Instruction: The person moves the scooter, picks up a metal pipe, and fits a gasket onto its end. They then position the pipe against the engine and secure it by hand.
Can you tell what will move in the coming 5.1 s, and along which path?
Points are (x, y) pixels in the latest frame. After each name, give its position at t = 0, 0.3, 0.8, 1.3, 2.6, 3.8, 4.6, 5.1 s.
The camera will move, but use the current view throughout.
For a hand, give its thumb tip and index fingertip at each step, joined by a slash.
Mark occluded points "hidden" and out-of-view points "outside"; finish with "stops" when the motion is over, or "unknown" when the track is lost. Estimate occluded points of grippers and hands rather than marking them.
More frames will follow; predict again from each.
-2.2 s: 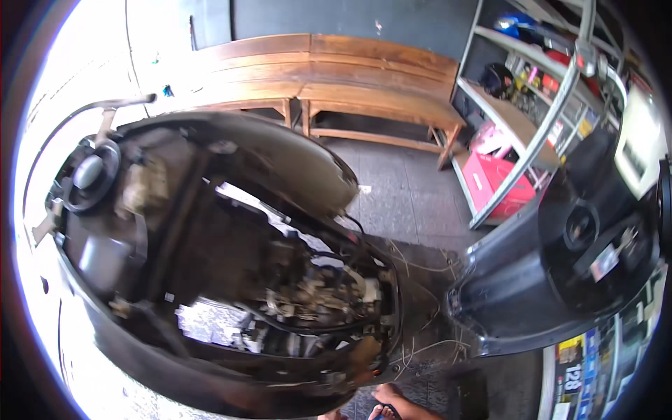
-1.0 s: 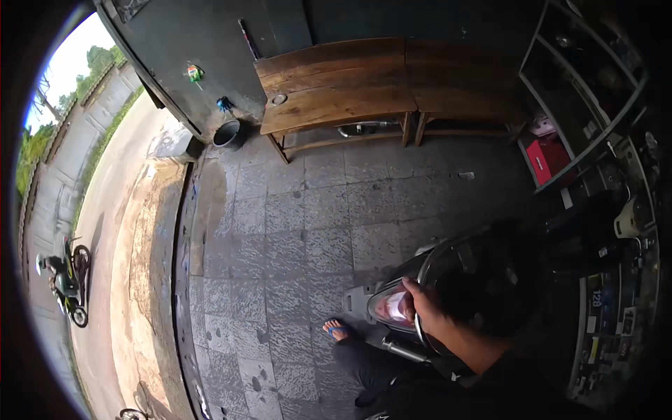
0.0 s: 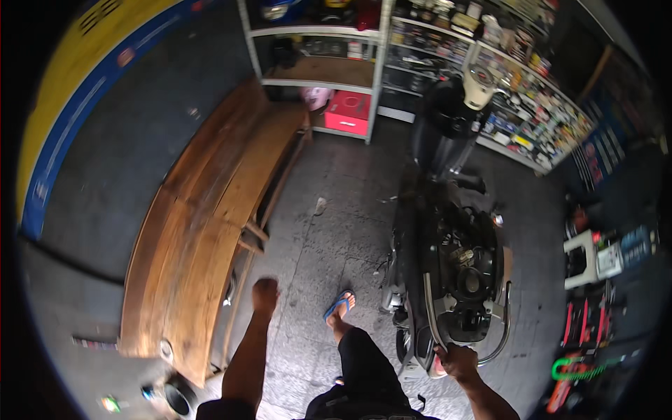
black scooter with cream headset: (449, 226) (446, 214) (444, 230) (448, 195) (405, 215) (411, 207) (413, 198) (411, 195)
left hand: (276, 281)/(276, 289) (370, 142)/(371, 146) (427, 77)/(425, 61) (429, 76)/(430, 69) (359, 59)/(363, 55) (355, 66)/(356, 63) (350, 91)/(349, 86) (356, 111)/(352, 107)
right hand: (436, 346)/(448, 350) (432, 349)/(439, 364) (457, 394)/(451, 388) (413, 400)/(409, 406) (275, 368)/(276, 375) (314, 407)/(316, 412) (337, 361)/(324, 344) (334, 360)/(321, 342)

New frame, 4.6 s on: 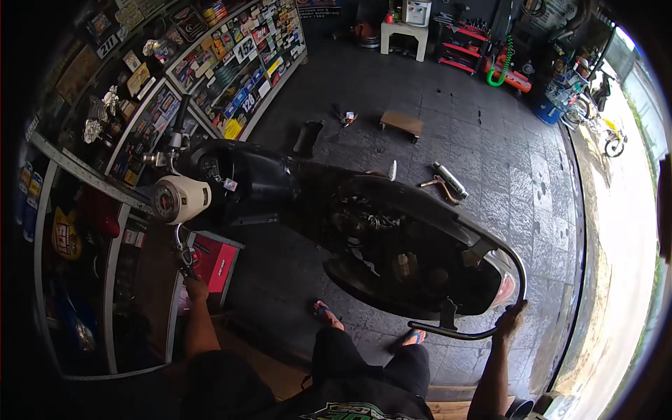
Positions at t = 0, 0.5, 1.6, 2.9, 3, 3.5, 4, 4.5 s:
black scooter with cream headset: (336, 215) (331, 216) (371, 233) (370, 236) (367, 228) (345, 233) (351, 241) (340, 230)
left hand: (194, 274)/(186, 273) (223, 271)/(216, 274) (407, 273)/(389, 265) (463, 270)/(450, 287) (455, 271)/(443, 289) (426, 264)/(425, 284) (432, 279)/(438, 298) (428, 255)/(426, 274)
right hand: (525, 296)/(504, 309) (525, 299)/(504, 312) (507, 312)/(496, 316) (549, 173)/(548, 175) (524, 138)/(523, 140) (485, 137)/(486, 141) (435, 101)/(436, 105) (445, 122)/(448, 125)

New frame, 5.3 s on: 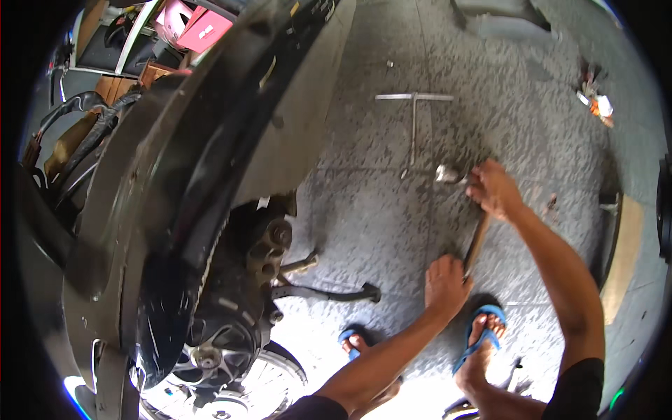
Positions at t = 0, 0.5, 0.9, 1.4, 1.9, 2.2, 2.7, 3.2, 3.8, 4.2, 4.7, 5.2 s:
curved rusty exhaust pipe: (482, 226) (476, 239) (375, 245) (363, 255) (376, 259) (394, 269) (398, 302) (407, 279) (459, 281) (453, 286) (457, 311) (445, 331)
left hand: (474, 275)/(460, 260) (438, 316)/(424, 303) (351, 331)/(337, 322) (323, 341)/(333, 337) (359, 347)/(348, 340) (368, 352)/(358, 347) (377, 351)/(369, 346) (376, 356)/(364, 350) (391, 366)/(390, 360) (392, 368)/(389, 360) (393, 348)/(394, 343) (398, 239)/(429, 268)
right hand: (477, 189)/(479, 173) (451, 170)/(448, 182) (337, 185)/(334, 193) (317, 203)/(322, 211) (354, 202)/(342, 203) (346, 194)/(340, 186) (274, 202)/(267, 200) (441, 197)/(436, 197) (458, 216)/(442, 212) (454, 212)/(435, 223) (427, 266)/(419, 259) (420, 318)/(418, 287)

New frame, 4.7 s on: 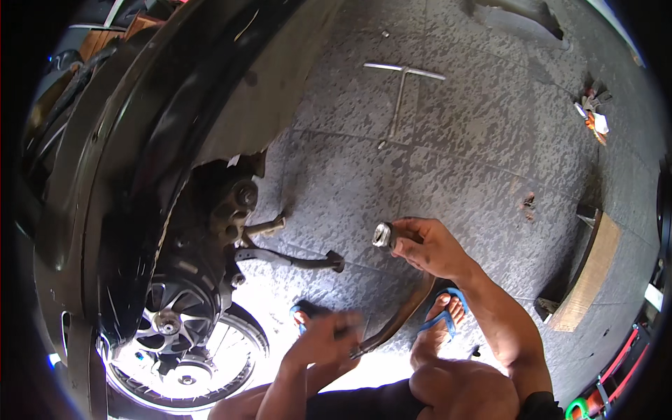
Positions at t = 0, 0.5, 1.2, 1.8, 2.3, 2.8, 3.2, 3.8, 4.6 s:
curved rusty exhaust pipe: (420, 293) (406, 309) (392, 302) (405, 308) (375, 307) (381, 301) (383, 305) (395, 296) (414, 262)
left hand: (353, 321)/(355, 316) (367, 211)/(396, 243) (338, 230)/(356, 243) (364, 282)/(371, 273) (359, 271)/(357, 252) (345, 261)/(359, 249) (366, 278)/(369, 257) (368, 257)/(369, 244) (391, 224)/(384, 213)
right hand: (394, 242)/(387, 232) (382, 295)/(382, 262) (374, 290)/(373, 258) (382, 302)/(377, 270) (373, 293)/(369, 262) (378, 290)/(370, 253) (384, 300)/(377, 265) (385, 273)/(383, 247) (411, 209)/(411, 204)

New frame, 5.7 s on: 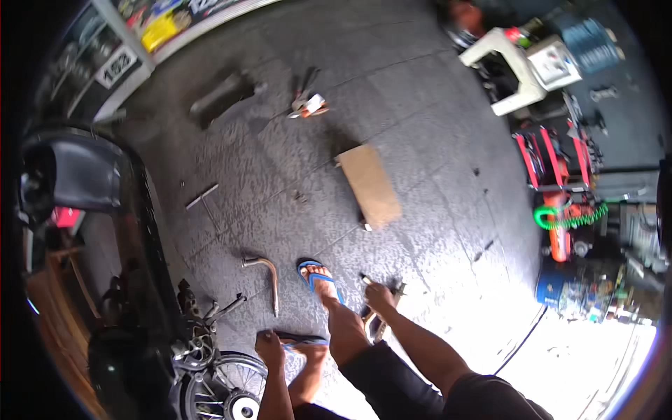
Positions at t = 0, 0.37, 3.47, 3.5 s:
left hand: (274, 328)/(274, 326) (281, 363)/(282, 365) (373, 414)/(370, 412) (364, 413)/(360, 412)
right hand: (363, 288)/(367, 291) (448, 370)/(447, 371) (435, 354)/(419, 345) (414, 349)/(403, 338)

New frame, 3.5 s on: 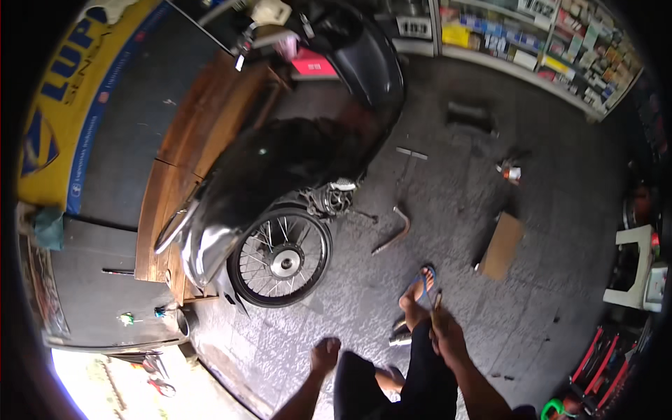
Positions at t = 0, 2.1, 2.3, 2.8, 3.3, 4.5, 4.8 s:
yellow and black handled screwdriver: (437, 309) (351, 205) (345, 205) (341, 204) (350, 208) (353, 203) (362, 204)
left hand: (338, 337)/(335, 336) (336, 181)/(334, 185) (334, 180)/(334, 186) (336, 176)/(333, 185) (332, 176)/(331, 185) (341, 189)/(335, 189) (354, 210)/(356, 203)
right hand: (434, 315)/(432, 310) (351, 208)/(349, 203) (347, 208)/(343, 203) (341, 206)/(340, 200) (352, 212)/(348, 206) (355, 205)/(354, 199) (374, 202)/(377, 194)

